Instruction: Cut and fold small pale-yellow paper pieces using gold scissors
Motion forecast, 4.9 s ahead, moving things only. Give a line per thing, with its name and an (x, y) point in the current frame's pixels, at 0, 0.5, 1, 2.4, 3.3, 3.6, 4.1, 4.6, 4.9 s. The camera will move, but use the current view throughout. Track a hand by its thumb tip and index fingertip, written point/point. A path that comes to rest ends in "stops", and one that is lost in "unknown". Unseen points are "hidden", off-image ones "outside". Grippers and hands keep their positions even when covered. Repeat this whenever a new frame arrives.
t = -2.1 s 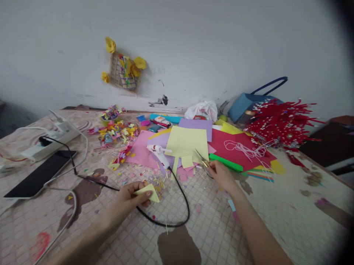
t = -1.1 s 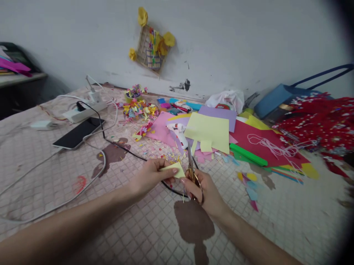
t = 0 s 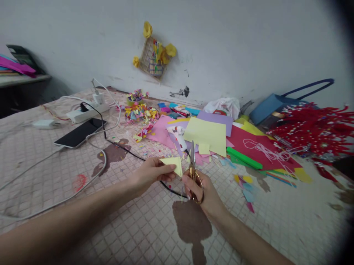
gold scissors: (192, 169) (184, 177) (182, 178) (181, 178) (182, 177) (182, 178) (184, 176) (193, 169) (191, 172)
small folded pale-yellow paper: (174, 164) (167, 151) (166, 151) (166, 151) (169, 157) (169, 157) (170, 159) (178, 182) (176, 175)
left hand: (177, 167)/(177, 171) (170, 154)/(170, 156) (169, 153)/(171, 155) (169, 154)/(169, 156) (174, 160)/(175, 163) (173, 159)/(175, 162) (175, 161)/(177, 163) (182, 186)/(181, 186) (180, 173)/(174, 178)
right hand: (184, 177)/(184, 183) (181, 186)/(182, 192) (180, 185)/(182, 195) (179, 184)/(182, 197) (181, 182)/(181, 194) (180, 183)/(182, 196) (182, 180)/(181, 192) (184, 178)/(185, 183) (183, 180)/(185, 186)

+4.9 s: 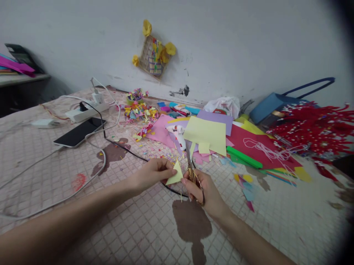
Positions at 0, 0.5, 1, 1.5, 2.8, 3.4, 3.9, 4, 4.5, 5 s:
gold scissors: (191, 171) (185, 175) (183, 178) (183, 178) (183, 178) (183, 177) (184, 178) (184, 178) (184, 178) (191, 170)
small folded pale-yellow paper: (176, 174) (169, 157) (168, 157) (168, 158) (168, 157) (170, 161) (171, 163) (171, 163) (172, 165) (172, 166)
left hand: (179, 172)/(173, 177) (170, 155)/(165, 159) (171, 155)/(165, 159) (170, 155)/(165, 158) (170, 155)/(165, 158) (172, 158)/(166, 162) (173, 160)/(167, 163) (173, 160)/(167, 163) (173, 162)/(169, 166) (173, 162)/(169, 166)
right hand: (182, 179)/(185, 185) (182, 181)/(183, 192) (179, 184)/(186, 195) (181, 180)/(184, 193) (180, 182)/(186, 195) (181, 181)/(184, 194) (180, 181)/(185, 194) (180, 181)/(184, 195) (181, 180)/(184, 193) (187, 172)/(190, 184)

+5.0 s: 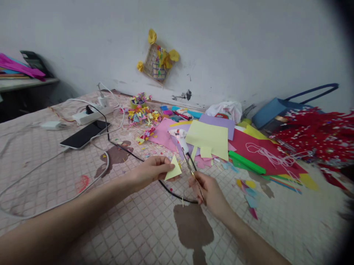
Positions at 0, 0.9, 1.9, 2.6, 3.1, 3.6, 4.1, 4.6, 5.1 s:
gold scissors: (193, 174) (227, 159) stops
small folded pale-yellow paper: (174, 169) (196, 167) (195, 167) (195, 163) (191, 167) (190, 170) (190, 171) (189, 173) (190, 176)
left hand: (175, 166)/(171, 170) (198, 167)/(194, 165) (190, 170)/(189, 162) (192, 170)/(189, 167) (194, 173)/(188, 173) (197, 177)/(188, 168) stops
right hand: (189, 177)/(191, 188) (200, 170)/(204, 178) (204, 168)/(205, 161) (203, 171)/(203, 171) (198, 174)/(200, 176) (197, 173)/(197, 178) (196, 175)/(197, 178) (195, 176)/(195, 174) (195, 176)/(195, 178)

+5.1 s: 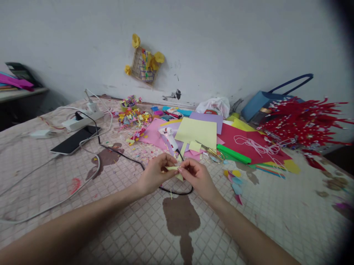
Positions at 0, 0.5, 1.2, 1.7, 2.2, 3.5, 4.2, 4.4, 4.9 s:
left hand: (180, 171)/(176, 164) (180, 170)/(177, 169) (178, 165)/(179, 171) (181, 173)/(177, 175) (183, 175)/(177, 179) (175, 161)/(172, 170) (178, 166)/(173, 174) (177, 166)/(174, 175) (176, 163)/(173, 170)

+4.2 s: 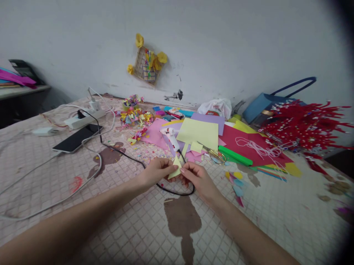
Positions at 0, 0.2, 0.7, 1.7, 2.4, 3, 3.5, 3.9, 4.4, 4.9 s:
left hand: (180, 166)/(175, 175) (180, 166)/(176, 175) (179, 163)/(175, 170) (180, 165)/(174, 170) (181, 167)/(176, 174) (185, 180)/(180, 182) (183, 173)/(182, 175) (183, 170)/(177, 175) (178, 161)/(175, 170) (179, 162)/(176, 169)

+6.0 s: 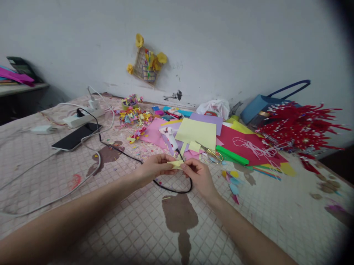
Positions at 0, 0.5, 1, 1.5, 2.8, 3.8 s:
left hand: (177, 166)/(175, 162) (175, 164)/(171, 153) (171, 164)/(177, 157) (176, 165)/(175, 165) (178, 167)/(173, 160) (178, 169)/(174, 160)
right hand: (183, 165)/(183, 170) (184, 165)/(186, 157) (186, 164)/(185, 163) (183, 165)/(184, 164) (181, 166)/(181, 168) (180, 167)/(181, 171)

